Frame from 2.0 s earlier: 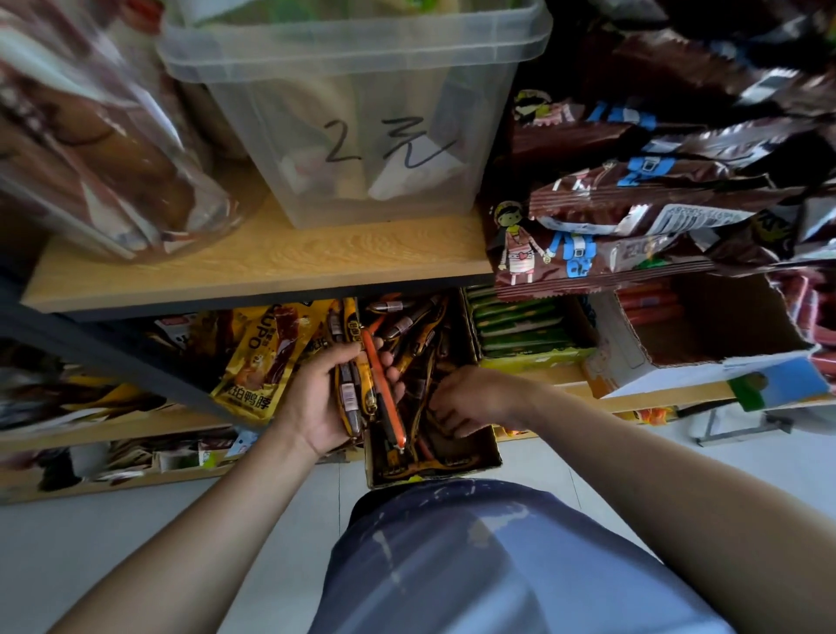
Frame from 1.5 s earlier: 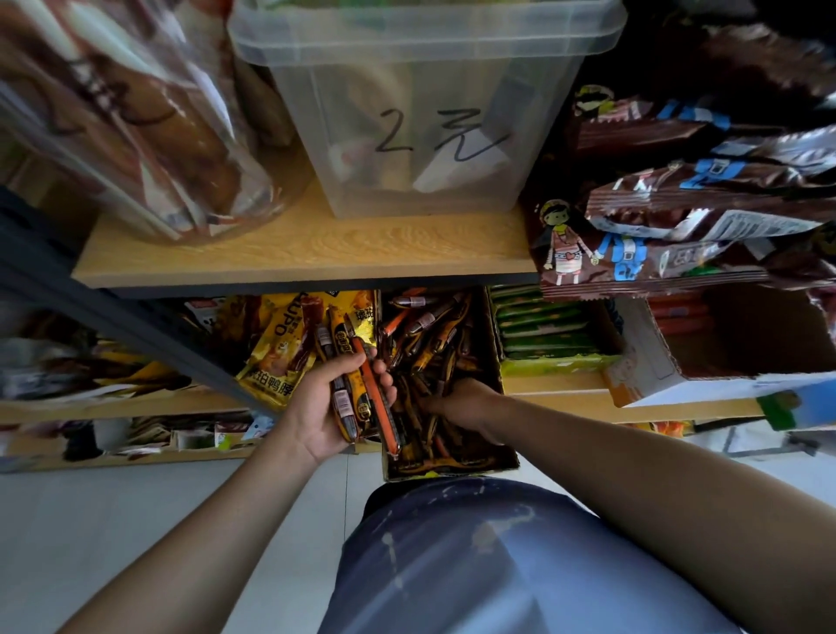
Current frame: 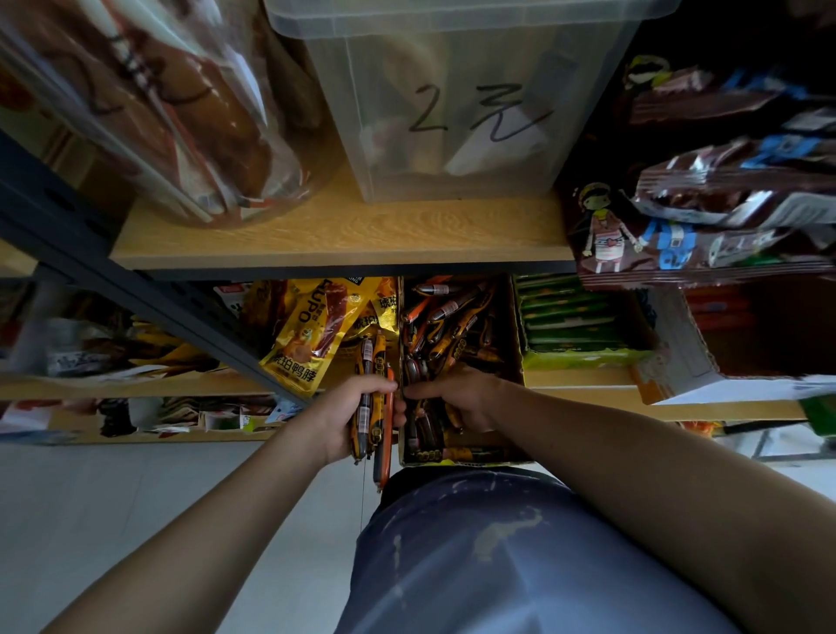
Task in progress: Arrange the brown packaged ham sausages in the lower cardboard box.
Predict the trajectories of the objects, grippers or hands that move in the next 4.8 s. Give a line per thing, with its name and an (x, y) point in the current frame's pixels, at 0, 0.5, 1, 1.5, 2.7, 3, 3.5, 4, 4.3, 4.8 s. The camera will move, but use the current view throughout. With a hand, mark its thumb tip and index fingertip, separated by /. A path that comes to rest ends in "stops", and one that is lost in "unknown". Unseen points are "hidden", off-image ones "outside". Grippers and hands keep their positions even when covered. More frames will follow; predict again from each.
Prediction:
bunch of brown, yellow and orange sausages: (374, 408) (372, 411) (368, 409) (366, 410) (369, 408) (369, 409) (369, 409) (366, 410) (390, 389) (480, 353)
handful of brown and yellow sausages: (431, 412) (451, 393) (470, 389) (460, 398) (450, 400) (448, 406) (446, 427) (450, 422) (460, 432) (460, 432)
left hand: (398, 388)/(406, 393) (397, 391)/(407, 393) (396, 392)/(404, 395) (395, 393)/(402, 394) (395, 389)/(403, 393) (395, 390)/(403, 394) (396, 391)/(404, 395) (397, 392)/(402, 401) (419, 381)/(421, 393) (498, 381)/(501, 362)
right hand: (392, 396)/(410, 386) (419, 382)/(422, 385) (428, 375)/(453, 376) (441, 417)/(444, 391) (444, 434)/(445, 376) (475, 426)/(433, 370) (448, 450)/(426, 394) (453, 418)/(443, 391) (476, 406)/(455, 394) (591, 367)/(571, 362)

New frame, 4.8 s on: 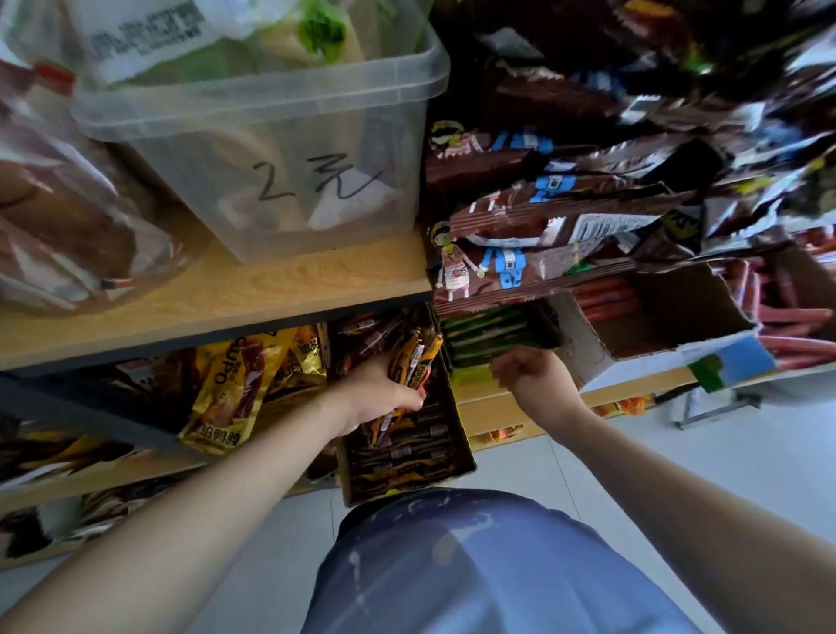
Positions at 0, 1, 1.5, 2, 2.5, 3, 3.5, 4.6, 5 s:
bunch of brown, yellow and orange sausages: (405, 382) (414, 415) hidden hidden hidden hidden hidden hidden hidden
bunch of brown and orange sausages: hidden hidden (388, 343) (388, 343) (388, 343) (388, 343) (395, 339) (337, 393) (302, 421)
left hand: (425, 406)/(427, 386) (399, 432)/(400, 422) (417, 422)/(410, 418) (418, 444)/(410, 435) (402, 392)/(407, 393) (408, 367)/(375, 297) (413, 370)/(382, 302) (363, 411)/(356, 391) (322, 428)/(343, 415)
right hand: (511, 375)/(491, 374) (462, 402)/(464, 403) (452, 404)/(460, 423) (459, 399)/(459, 419) (458, 398)/(457, 419) (451, 409)/(456, 416) (452, 415)/(458, 416) (448, 385)/(436, 358) (373, 380)/(373, 367)

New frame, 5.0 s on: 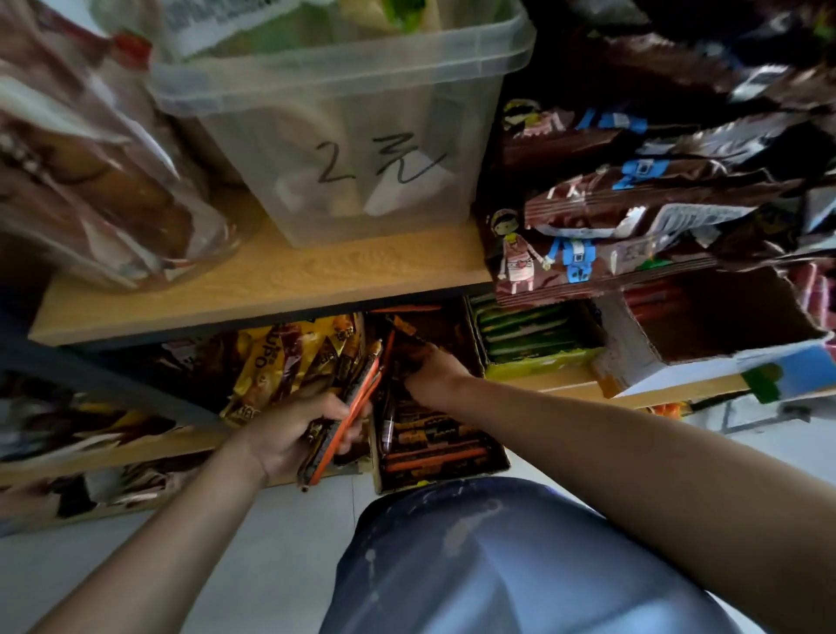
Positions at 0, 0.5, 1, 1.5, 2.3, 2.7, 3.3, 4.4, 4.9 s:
bunch of brown and orange sausages: (342, 412) (301, 431) (289, 424) (296, 408) (317, 397) (320, 396) (315, 398) (339, 390) (369, 373)
few brown and orange sausages: (391, 405) (384, 403) (384, 398) (399, 381) (401, 387) (407, 394) (405, 411) (417, 425) (425, 424)
left hand: (356, 419)/(373, 406) (318, 409)/(348, 398) (317, 396)/(335, 388) (329, 380)/(341, 375) (337, 366)/(351, 363) (340, 362)/(353, 364) (334, 364)/(349, 365) (360, 354)/(373, 350) (394, 347)/(394, 341)
right hand: (402, 372)/(402, 359) (372, 357)/(372, 362) (366, 371)/(366, 370) (390, 365)/(372, 351) (424, 422)/(410, 380) (404, 421)/(404, 391) (424, 440)/(415, 396) (431, 396)/(414, 393) (446, 384)/(418, 381)

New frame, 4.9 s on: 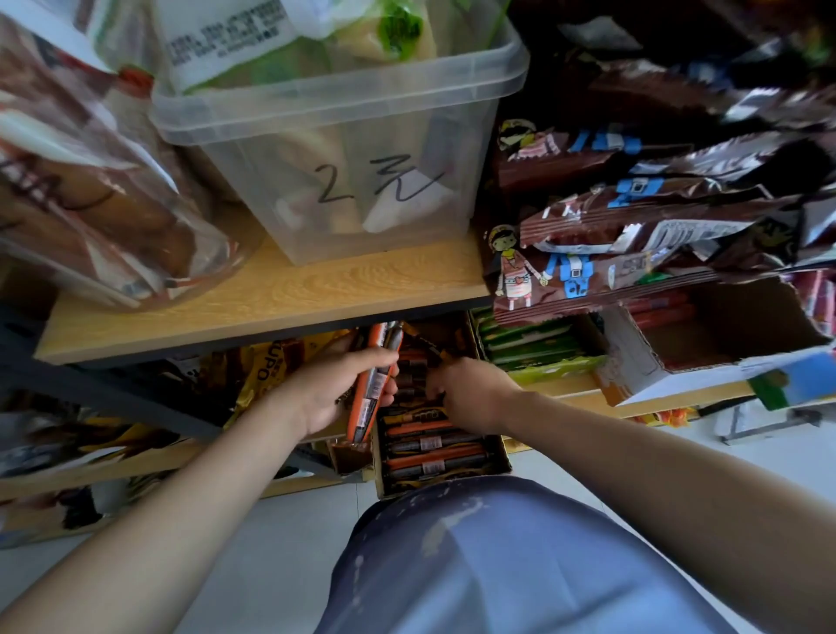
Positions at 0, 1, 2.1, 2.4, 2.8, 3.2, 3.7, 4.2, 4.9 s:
bunch of brown and orange sausages: (374, 384) (429, 401) (430, 393) stops
left hand: (399, 358)/(399, 352) (433, 409)/(429, 399) (420, 358)/(429, 338) (469, 324)/(459, 305) (431, 330)/(428, 331) (449, 315)/(457, 312) (423, 356)/(429, 321) (424, 334)/(428, 315) (430, 415)/(446, 359)
right hand: (451, 394)/(423, 391) (474, 354)/(468, 334) (483, 412)/(488, 406) (482, 408)/(488, 401) stops

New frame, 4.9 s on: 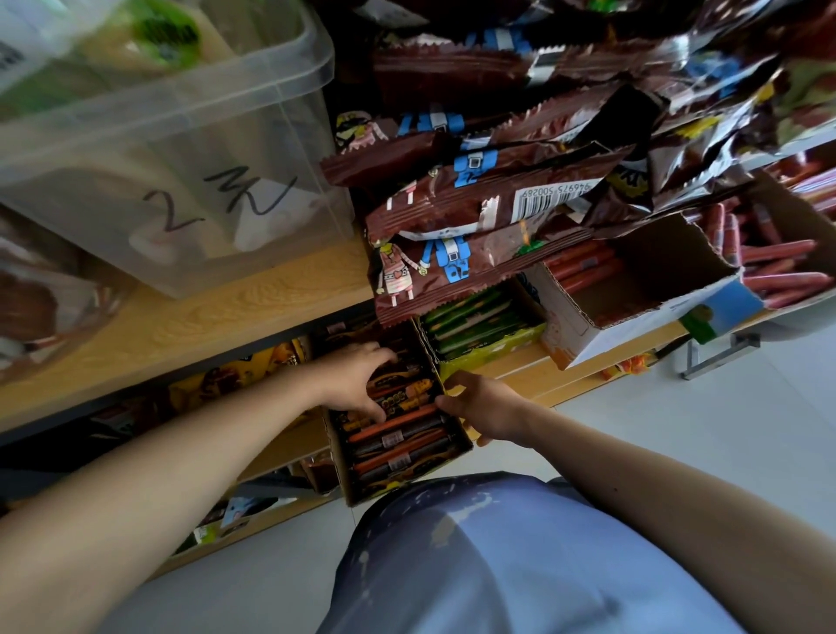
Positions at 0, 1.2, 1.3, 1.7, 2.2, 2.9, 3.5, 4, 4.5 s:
yellow-edged cardboard box of brown sausages: (389, 410) (387, 406) (384, 404) (382, 403) (381, 404) (381, 406) (383, 407) (365, 377) (353, 354)
left hand: (387, 418)/(395, 358) (386, 364)/(374, 359) (407, 390)/(396, 370) (408, 456)/(405, 387) (398, 402)/(399, 374) (379, 369)/(367, 334) (363, 346)/(358, 336) (388, 405)/(377, 380) (361, 401)/(347, 340)
right hand: (436, 395)/(443, 390) (442, 391)/(445, 428) (447, 387)/(446, 425) (452, 391)/(445, 429) (453, 396)/(447, 431) (448, 394)/(442, 423) (455, 405)/(449, 402) (440, 365)/(424, 370) (432, 339)/(411, 374)

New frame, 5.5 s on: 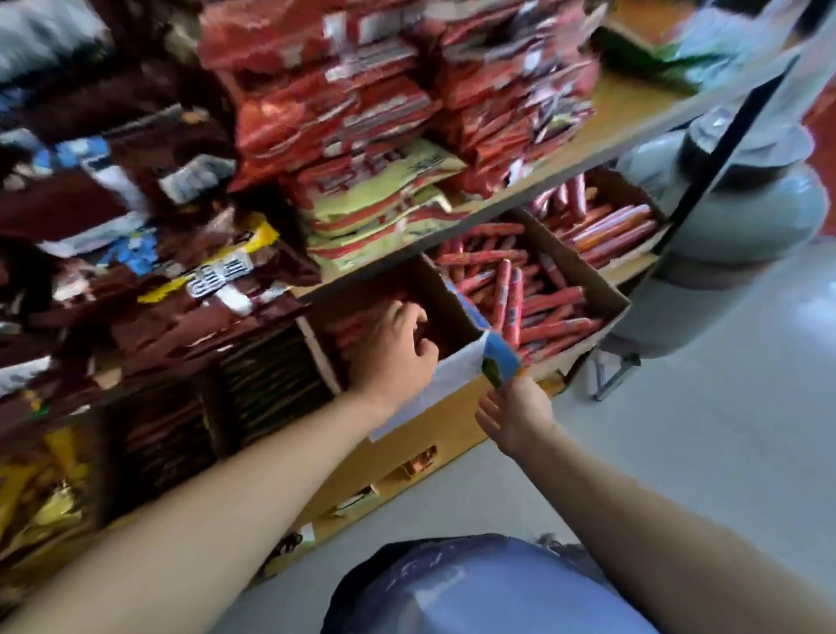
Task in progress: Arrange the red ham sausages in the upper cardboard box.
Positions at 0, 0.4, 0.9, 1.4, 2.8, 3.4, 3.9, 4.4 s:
white cardboard box with blue flap: (392, 337) (431, 321) (437, 334) (432, 342) (423, 342) stops
left hand: (421, 342)/(420, 327) (468, 328)/(467, 355) (488, 398)/(496, 395) (509, 398)/(507, 403) (388, 369)/(395, 369) (449, 385)/(434, 375) (436, 402)/(436, 399) (439, 399)/(438, 390)
right hand: (500, 386)/(490, 381) (580, 339)/(568, 345) (553, 336)/(560, 353) (539, 308)/(551, 315) (489, 337)/(489, 320) (486, 334)/(486, 319) (484, 337)/(488, 322) (480, 330)/(482, 316)

